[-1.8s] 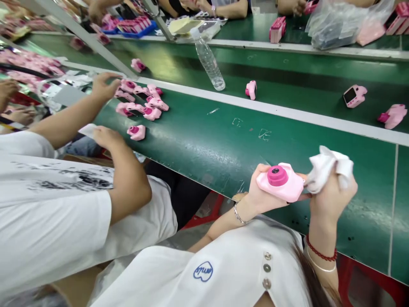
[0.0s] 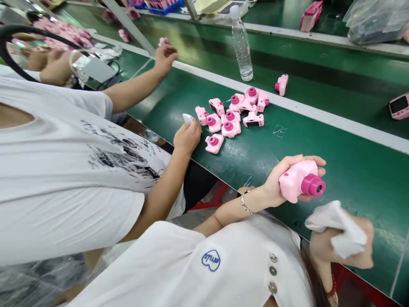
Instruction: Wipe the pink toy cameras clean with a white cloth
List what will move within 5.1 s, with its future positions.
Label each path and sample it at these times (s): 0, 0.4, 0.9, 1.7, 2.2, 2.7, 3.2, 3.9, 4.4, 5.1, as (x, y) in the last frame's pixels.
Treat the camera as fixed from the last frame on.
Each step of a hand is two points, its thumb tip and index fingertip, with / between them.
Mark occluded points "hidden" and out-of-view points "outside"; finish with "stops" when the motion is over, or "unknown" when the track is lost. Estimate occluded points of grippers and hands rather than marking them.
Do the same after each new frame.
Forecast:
white cloth: (337, 227) (309, 205) (321, 212) (340, 222) (331, 202) (340, 191) (348, 180) (335, 185) (349, 182) (345, 182)
pink toy camera: (302, 181) (293, 180) (299, 190) (297, 185) (317, 178) (313, 187) (309, 188) (303, 186) (314, 194) (315, 193)
left hand: (301, 156)/(321, 167) (298, 160)/(316, 168) (304, 166)/(325, 179) (302, 163)/(317, 172) (323, 179)/(317, 158) (316, 208)/(318, 170) (317, 211)/(322, 170) (320, 212)/(323, 173) (317, 224)/(324, 173) (318, 221)/(319, 172)
right hand: (322, 212)/(318, 205) (308, 198)/(311, 186) unknown

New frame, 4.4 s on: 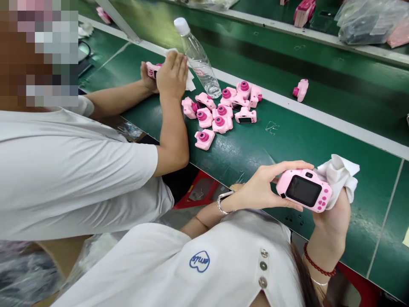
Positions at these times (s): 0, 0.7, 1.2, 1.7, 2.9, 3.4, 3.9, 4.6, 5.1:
white cloth: (339, 177) (335, 177) (331, 176) (325, 168) hidden hidden (323, 204) (324, 198) (303, 182)
pink toy camera: (304, 190) (305, 189) (304, 192) (303, 189) (379, 104) stops
pink toy camera: (204, 139) (204, 139) (204, 139) (204, 139) (204, 133) (230, 155) (289, 203) (307, 212) (285, 191)
left hand: (308, 219)/(316, 169) (309, 215)/(310, 167) (306, 215)/(309, 169) (304, 201)/(303, 161) (215, 140)/(202, 130) unknown
right hand: (330, 167)/(324, 173) (320, 174)/(322, 185) (318, 169)/(323, 185) (311, 162)/(315, 172) unknown

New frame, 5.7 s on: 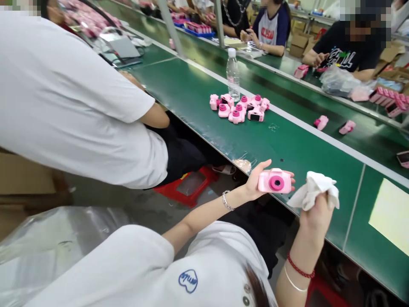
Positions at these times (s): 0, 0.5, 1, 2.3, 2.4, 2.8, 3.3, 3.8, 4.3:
white cloth: (316, 190) (327, 223) (299, 219) (276, 230) (279, 226) (316, 224) (310, 225) (273, 174) (256, 142)
pink toy camera: (275, 182) (278, 206) (270, 265) (219, 243) (229, 236) (293, 232) (277, 244) (237, 152) (225, 128)
left hand: (273, 158)/(291, 179) (277, 167)/(305, 188) (276, 197)/(285, 199) (243, 198)/(266, 184) (249, 198)/(268, 182) (287, 188)/(298, 179) (271, 180)/(289, 175) (249, 150)/(265, 152) (236, 134)/(252, 141)
right hand: (311, 179)/(311, 182) (321, 215)/(318, 224) (286, 212)/(285, 211) (260, 225)/(259, 220) (263, 221)/(266, 222) (298, 214)/(305, 220) (293, 219)/(295, 222) (261, 169)/(266, 172) (254, 136)/(256, 142)

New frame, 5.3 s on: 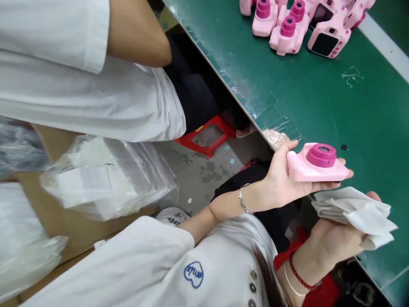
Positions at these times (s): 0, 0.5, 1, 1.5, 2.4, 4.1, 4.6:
white cloth: (355, 214) (360, 202) (361, 215) (363, 228) (366, 200) (373, 218) (370, 203)
pink toy camera: (318, 164) (319, 186) (318, 190) (322, 182) (311, 198) (314, 190) (317, 193)
left hand: (297, 145)/(336, 150) (310, 163)/(331, 172) (319, 173)/(349, 192) (312, 168)/(335, 177) (306, 218)/(343, 172) (327, 161)/(336, 163) (328, 164)/(337, 165)
right hand: (357, 200)/(357, 198) (358, 187)/(359, 192) unknown

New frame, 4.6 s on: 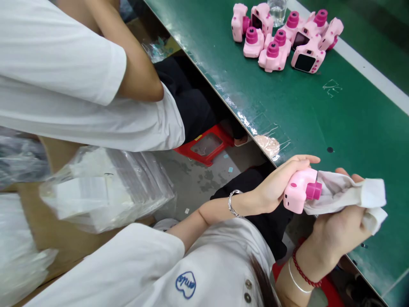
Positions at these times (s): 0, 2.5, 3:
white cloth: (350, 196) (339, 215) (330, 180)
pink toy camera: (302, 189) (305, 173) (304, 180)
left hand: (309, 161)/(317, 162) (329, 194)/(309, 154) (309, 198)/(320, 154)
right hand: (357, 184)/(351, 177) (342, 204)/(336, 193) (317, 182)/(333, 168)

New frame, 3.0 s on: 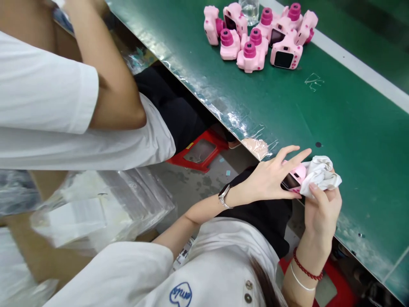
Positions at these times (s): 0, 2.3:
white cloth: (321, 176) (383, 197)
pink toy camera: (296, 178) (305, 178)
left hand: (303, 195)/(308, 150) (306, 204)/(314, 160)
right hand: (308, 179)/(323, 162) (387, 188)/(382, 184)

